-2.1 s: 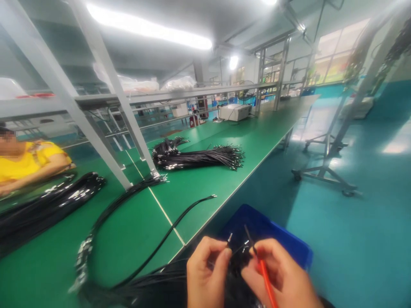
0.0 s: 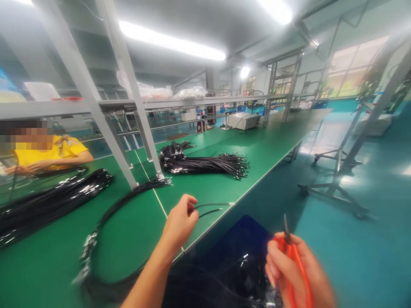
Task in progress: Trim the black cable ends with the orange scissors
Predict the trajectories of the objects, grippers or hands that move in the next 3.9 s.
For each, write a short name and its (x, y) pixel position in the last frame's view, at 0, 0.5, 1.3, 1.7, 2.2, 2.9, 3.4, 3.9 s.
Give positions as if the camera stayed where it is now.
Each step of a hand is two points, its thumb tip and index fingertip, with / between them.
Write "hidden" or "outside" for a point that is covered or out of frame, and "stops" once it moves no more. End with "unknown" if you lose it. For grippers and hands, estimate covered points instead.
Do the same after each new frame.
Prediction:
orange scissors: (292, 257) (278, 278) (259, 283) (264, 279) (257, 270) (254, 271) (252, 273) (254, 276)
black cable: (195, 207) (248, 270) (235, 281) (234, 276) (231, 268) (228, 269) (224, 270) (225, 273)
left hand: (195, 211)/(199, 206) (244, 269)/(245, 276) (242, 272)/(236, 272) (235, 261)/(233, 272) (232, 271)/(231, 249) (217, 261)/(229, 252) (226, 268)/(227, 276) (227, 270)/(225, 279)
right hand: (269, 241)/(276, 238) (254, 260)/(266, 247) (236, 263)/(245, 255) (243, 268)/(245, 261) (240, 259)/(242, 254) (240, 258)/(241, 254) (237, 259)/(238, 255) (231, 253)/(240, 246)

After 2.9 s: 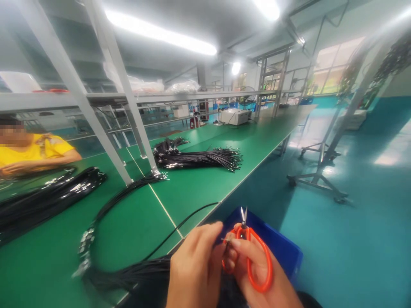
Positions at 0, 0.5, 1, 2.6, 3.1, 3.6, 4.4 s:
orange scissors: (250, 246) (248, 247) (250, 249) hidden (233, 261) (238, 261) (261, 251)
black cable: (227, 244) (223, 245) (224, 247) (216, 241) (217, 241) (219, 238) (224, 236)
left hand: (217, 241)/(227, 232) (224, 247)/(226, 253) (226, 247)/(224, 256) (214, 237)/(217, 238) (215, 235)/(217, 237) (219, 235)/(222, 240) (223, 236)/(226, 241)
right hand: (237, 236)/(238, 233) (234, 237)/(235, 234) (229, 232)/(236, 227) unknown

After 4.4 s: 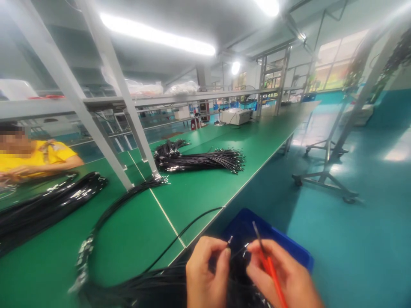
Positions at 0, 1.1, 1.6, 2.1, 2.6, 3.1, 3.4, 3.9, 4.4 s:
orange scissors: (270, 264) (262, 258) (296, 253) (301, 244) (273, 251) (269, 266) (257, 272) (258, 265) (257, 259)
black cable: (228, 248) (226, 252) (249, 251) hidden hidden hidden hidden hidden hidden
black cable: (178, 236) (178, 236) (178, 236) (184, 231) (244, 251) (242, 267) (235, 260) (236, 255) (234, 252)
left hand: (226, 246)/(230, 252) (226, 250)/(225, 258) (241, 253)/(247, 256) (217, 205)/(215, 202) (243, 249)/(236, 256) (247, 273)/(236, 279) (242, 262)/(233, 262) (235, 252)/(232, 258) (220, 249)/(229, 247)
right hand: (244, 264)/(248, 254) (241, 246)/(245, 235) (271, 233)/(274, 228) (280, 228)/(282, 221) (252, 240)/(260, 228) (245, 250)/(252, 242) (237, 255)/(238, 248) (239, 255)/(240, 249) (236, 247)/(238, 242)

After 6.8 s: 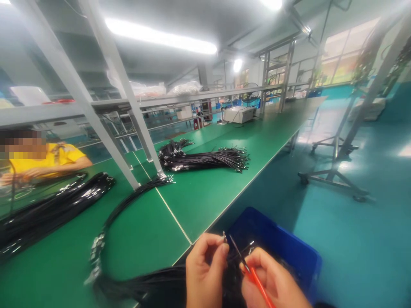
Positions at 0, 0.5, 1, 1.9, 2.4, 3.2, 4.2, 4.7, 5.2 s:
orange scissors: hidden hidden (264, 259) (260, 248) (258, 247) (260, 248) (265, 251) (271, 255) (265, 257)
black cable: (225, 243) (227, 245) (233, 244) (231, 245) (235, 247) (243, 253) (242, 251) (248, 253) (246, 253)
left hand: (225, 243)/(227, 247) (229, 244)/(231, 252) (235, 245)/(236, 252) (236, 244)/(229, 253) (238, 251)/(232, 258) (240, 258)/(245, 265) (243, 255)/(238, 264) (245, 253)/(246, 272) (239, 250)/(242, 271)

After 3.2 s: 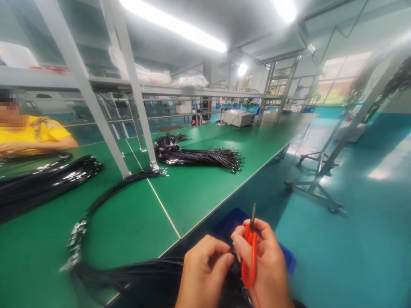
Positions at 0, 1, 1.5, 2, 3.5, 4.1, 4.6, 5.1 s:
orange scissors: (250, 246) (254, 250) (259, 253) (253, 255) (250, 266) (252, 267) (265, 257) (263, 250)
black cable: (232, 250) (232, 248) (237, 250) (235, 250) (225, 244) (225, 242) (216, 233) (209, 224)
left hand: (228, 254)/(232, 261) (231, 252)/(225, 260) (233, 250)/(232, 268) (228, 247)/(230, 267) (224, 246)/(216, 253) (223, 246)/(217, 254) (220, 238)/(211, 241) (213, 225)/(207, 234)
right hand: (234, 231)/(245, 224) (238, 239)/(248, 229) (242, 232)/(246, 230) (235, 243)/(245, 230) (253, 266)/(239, 267) (238, 272)/(241, 270) (254, 256)/(249, 251) (252, 251)/(247, 245)

